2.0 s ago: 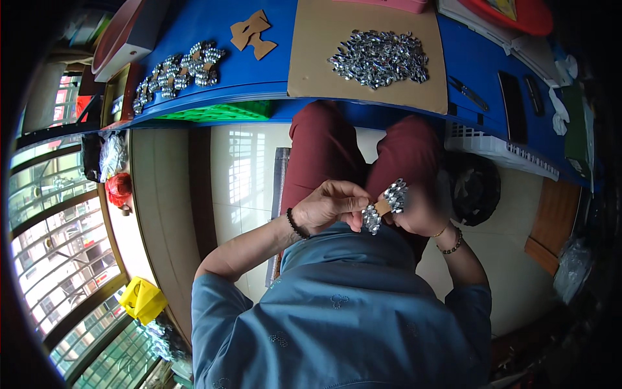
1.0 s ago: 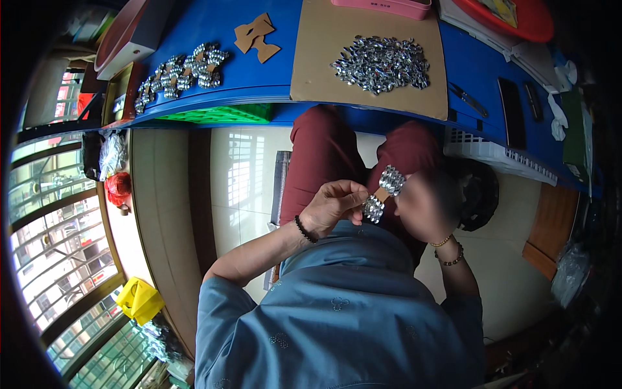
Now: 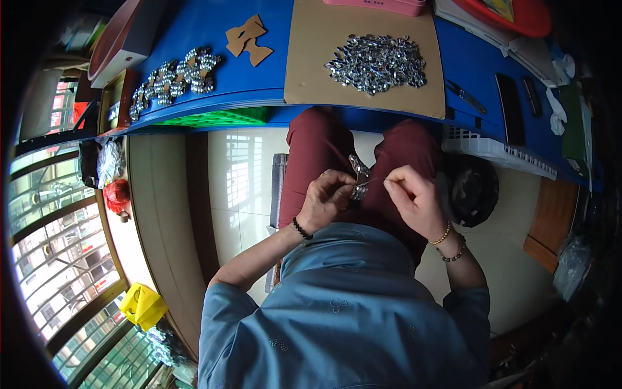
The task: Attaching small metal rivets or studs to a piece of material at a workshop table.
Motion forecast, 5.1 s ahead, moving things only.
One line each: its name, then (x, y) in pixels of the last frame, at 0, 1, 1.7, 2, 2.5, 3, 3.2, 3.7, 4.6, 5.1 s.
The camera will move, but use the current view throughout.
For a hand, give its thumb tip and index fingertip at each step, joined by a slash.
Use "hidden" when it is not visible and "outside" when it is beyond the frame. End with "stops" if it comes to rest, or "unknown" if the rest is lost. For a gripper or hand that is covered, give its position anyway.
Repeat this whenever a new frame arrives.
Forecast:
silver beaded bow piece: (359, 178) (362, 174) (375, 193) (376, 195) (373, 198) (367, 189) (365, 186) (343, 163) (351, 169) (351, 169)
sewing needle with thread: (374, 181) (363, 187) (380, 209) (377, 210) (396, 193) (415, 175) (423, 167) (412, 175) (361, 180) (361, 181)
left hand: (350, 188)/(352, 183) (354, 192)/(354, 186) (362, 198)/(364, 191) (362, 205)/(366, 198) (357, 203)/(359, 200) (365, 196)/(355, 180) (363, 191)/(357, 173) (343, 175)/(348, 166) (352, 184)/(347, 156) (352, 186)/(347, 157)
right hand: (394, 180)/(396, 182) (374, 193)/(371, 190) (381, 187)/(377, 184) (374, 196)/(371, 195) (420, 155)/(417, 157) (458, 145)/(452, 147) (461, 142)/(453, 144) (451, 155)/(443, 158) (370, 191)/(369, 187) (369, 192)/(368, 188)

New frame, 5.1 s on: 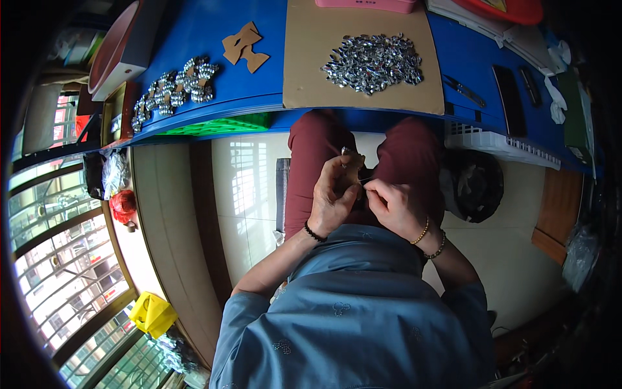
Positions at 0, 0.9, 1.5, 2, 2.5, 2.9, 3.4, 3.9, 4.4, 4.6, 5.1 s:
silver beaded bow piece: (353, 171) (356, 182) (356, 183) (351, 176) (355, 177) (359, 177) (353, 170) (354, 168) (341, 162) (347, 161) (346, 166)
sewing needle with thread: (363, 182) (361, 189) (365, 191) hidden hidden hidden (425, 177) (384, 174) (411, 192) (406, 191) (412, 172)
left hand: (355, 188)/(348, 159) (357, 190)/(354, 167) (358, 192)/(357, 170) (358, 194)/(357, 170) (357, 193)/(358, 169) (357, 198)/(358, 175) (351, 188)/(349, 167) (350, 184)/(358, 166) (344, 177)/(350, 169) (348, 179)/(354, 169) (347, 182)/(354, 174)
right hand: (372, 193)/(371, 189) (368, 193)/(368, 192) (373, 196)/(373, 195) (368, 200)/(370, 195) (369, 189)/(370, 187) (380, 172)/(378, 177) (436, 158)/(432, 164) (391, 172)/(392, 174) (421, 185)/(421, 189) (406, 186)/(410, 191) (434, 160)/(434, 165)

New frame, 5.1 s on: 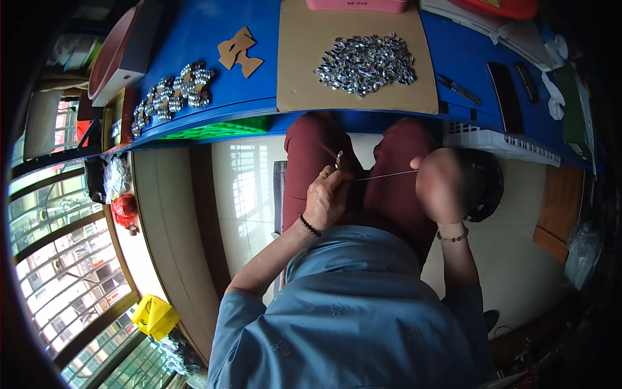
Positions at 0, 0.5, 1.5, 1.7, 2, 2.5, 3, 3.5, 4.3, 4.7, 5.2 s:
silver beaded bow piece: (341, 167) (339, 167) (359, 168) (361, 168) (361, 171) (361, 173) (340, 166) (352, 181) (362, 182) (360, 189) (355, 179)
sewing needle with thread: (406, 172) (405, 179) (360, 191) (365, 176) (364, 175) (368, 168) (363, 185) (358, 203) (364, 191) hidden hidden
left hand: (342, 184)/(349, 175) (344, 185)/(349, 179) (353, 186)/(359, 166) (358, 192)/(363, 171) (364, 192)/(362, 169) (361, 195)/(359, 173) (354, 188)/(347, 167) (358, 190)/(353, 174) (363, 202)/(358, 180) (359, 203)/(363, 192) (350, 173)/(357, 182)
right hand: (428, 160)/(428, 165) (424, 164)/(423, 171) (365, 187)/(369, 188) (370, 177)/(370, 180) (370, 174)/(369, 177) (374, 168)/(377, 169) (368, 190)/(373, 190) (365, 205)/(368, 204) (370, 185)/(369, 186) (401, 162)/(400, 166) (459, 87)/(465, 78)

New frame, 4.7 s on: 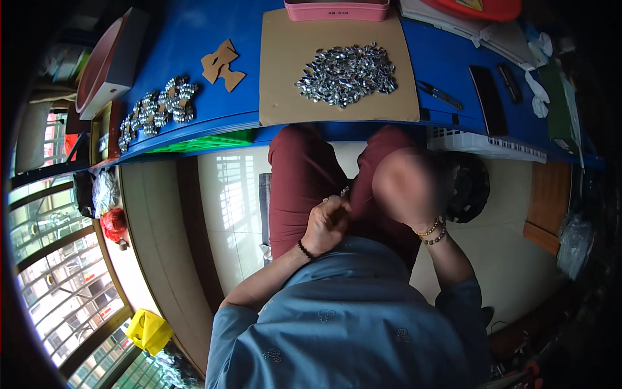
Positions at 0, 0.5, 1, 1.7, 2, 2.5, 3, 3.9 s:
silver beaded bow piece: (344, 198) (338, 190) (339, 191) (343, 195) (343, 193) (333, 213) (216, 116) (201, 104)
black thread snips: (441, 95) (437, 92) (413, 129) (365, 194) (371, 184) (351, 169) (379, 165) (353, 164)
left hand: (343, 212)/(347, 201) (333, 184)/(340, 192) (337, 183)/(343, 190) (345, 186)/(352, 191) (344, 186)/(349, 193) (343, 198)/(346, 208) (219, 119)/(223, 123) (325, 189)/(331, 177)
right hand: (382, 172)/(382, 176) (441, 92)/(447, 83) (400, 157)/(405, 153) (360, 198)/(370, 192) (366, 189)/(370, 181) (355, 179)/(356, 177) (363, 166)/(365, 172) (339, 174)/(337, 183)

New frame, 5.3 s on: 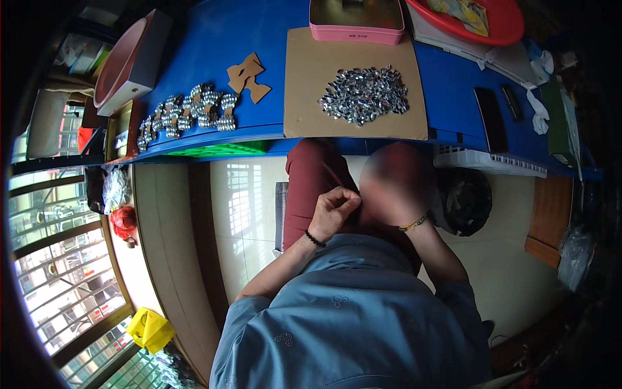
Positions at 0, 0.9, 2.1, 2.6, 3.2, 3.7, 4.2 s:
black thread snips: hidden hidden outside (367, 1) outside outside (398, 110)
spool of silver thread: outside outside outside (350, 5) (348, 14) (350, 22) (350, 22)
left hand: (357, 201)/(357, 199) (368, 201)/(370, 200) (324, 179)/(325, 175) (324, 177)/(329, 173) (324, 176)/(327, 173) (325, 176)/(329, 174) (342, 149)/(347, 147)
right hand: (372, 177)/(369, 186) (484, 205)/(492, 210) outside (369, 3)/(372, 6) (347, 2)/(355, 2) outside/(363, 4) (377, 103)/(377, 107)

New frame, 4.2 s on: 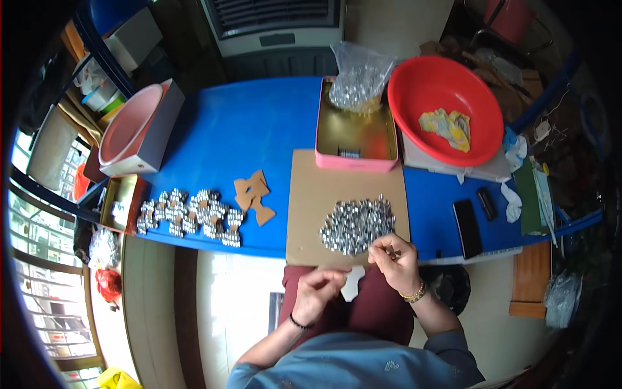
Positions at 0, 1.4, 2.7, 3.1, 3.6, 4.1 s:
black thread snips: (391, 253) (384, 314) (388, 302) (381, 303) stops
sewing needle with thread: hidden (364, 325) (362, 308) stops
left hand: (341, 280)/(345, 278) (358, 329)/(361, 328) (358, 308)/(360, 309) stops
right hand: (374, 248)/(373, 250) (369, 321)/(365, 323) (369, 307)/(367, 310) (366, 312)/(367, 318) stops

